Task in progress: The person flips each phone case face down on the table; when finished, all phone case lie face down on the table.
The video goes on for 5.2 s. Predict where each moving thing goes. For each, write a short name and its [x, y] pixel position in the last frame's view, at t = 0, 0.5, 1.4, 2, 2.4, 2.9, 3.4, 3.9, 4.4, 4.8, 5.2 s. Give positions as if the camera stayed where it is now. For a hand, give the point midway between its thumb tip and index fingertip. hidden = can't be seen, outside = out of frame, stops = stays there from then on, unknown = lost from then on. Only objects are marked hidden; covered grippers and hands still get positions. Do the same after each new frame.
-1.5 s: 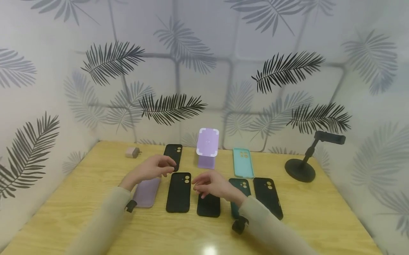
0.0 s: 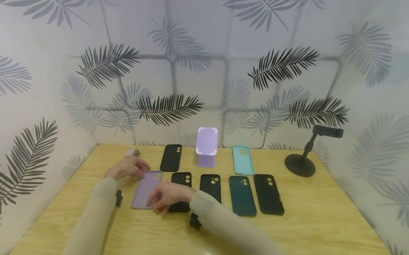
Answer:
left hand: [153, 169] [152, 169] [153, 163] [156, 161] [159, 160] [157, 166] [156, 170] [155, 171] [157, 167] [163, 156] [167, 155]
right hand: [156, 201] [158, 202] [155, 199] [153, 190] [156, 185] [158, 182] [159, 187] [159, 191] [169, 179] [178, 162] [180, 161]

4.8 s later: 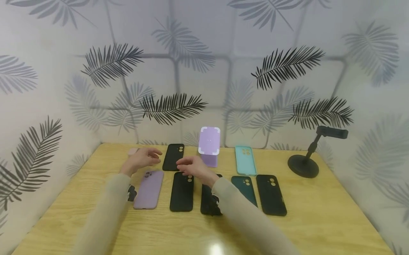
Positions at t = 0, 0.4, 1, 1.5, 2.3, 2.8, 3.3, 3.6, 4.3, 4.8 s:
left hand: [165, 155] [170, 154] [169, 157] [170, 154] [178, 150] [180, 154] [176, 155] [173, 156] [171, 156] [176, 161]
right hand: [180, 162] [182, 161] [185, 163] [184, 162] [183, 153] [183, 153] [187, 155] [185, 157] [188, 158] [189, 159]

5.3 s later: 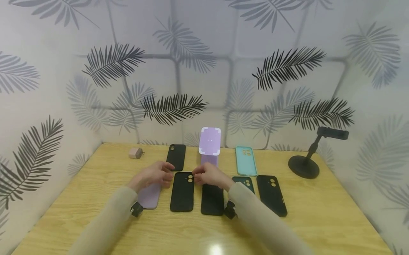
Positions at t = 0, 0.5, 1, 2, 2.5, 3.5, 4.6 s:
left hand: [178, 169] [179, 170] [181, 167] [190, 164] [190, 167] [183, 172] [196, 168]
right hand: [195, 171] [196, 176] [194, 177] [187, 173] [190, 171] [196, 176] [215, 173]

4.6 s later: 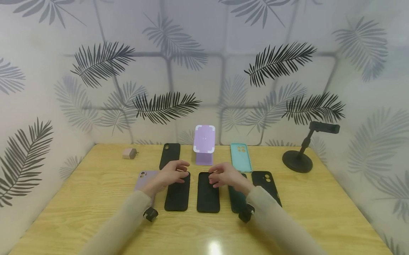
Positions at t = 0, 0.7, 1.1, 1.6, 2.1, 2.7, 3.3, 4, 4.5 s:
left hand: [191, 166] [201, 172] [202, 170] [204, 166] [208, 164] [210, 169] [207, 170] stops
right hand: [210, 171] [218, 176] [217, 176] [214, 177] [210, 174] [210, 172] [218, 172] [221, 176] [227, 172]

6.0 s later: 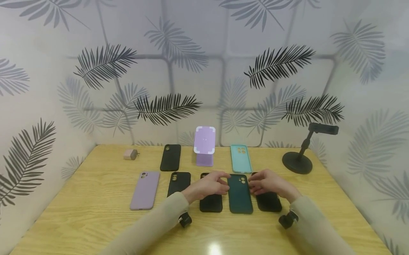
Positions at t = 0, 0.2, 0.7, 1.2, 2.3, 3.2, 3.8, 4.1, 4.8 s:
left hand: [229, 177] [229, 176] [227, 174] [228, 172] [235, 176] [232, 178] [232, 177] [231, 178] [231, 166]
right hand: [246, 178] [246, 178] [243, 179] [238, 176] [238, 174] [247, 177] [247, 179] [247, 179] [245, 170]

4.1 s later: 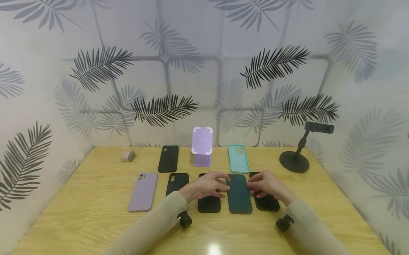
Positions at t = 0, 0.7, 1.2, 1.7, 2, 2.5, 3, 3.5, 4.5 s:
left hand: [229, 178] [229, 166] [229, 159] [229, 158] [228, 158] [231, 157] [231, 155] [235, 153] [229, 156]
right hand: [245, 179] [242, 169] [246, 161] [246, 160] [245, 160] [245, 160] [239, 156] [235, 152] [244, 155]

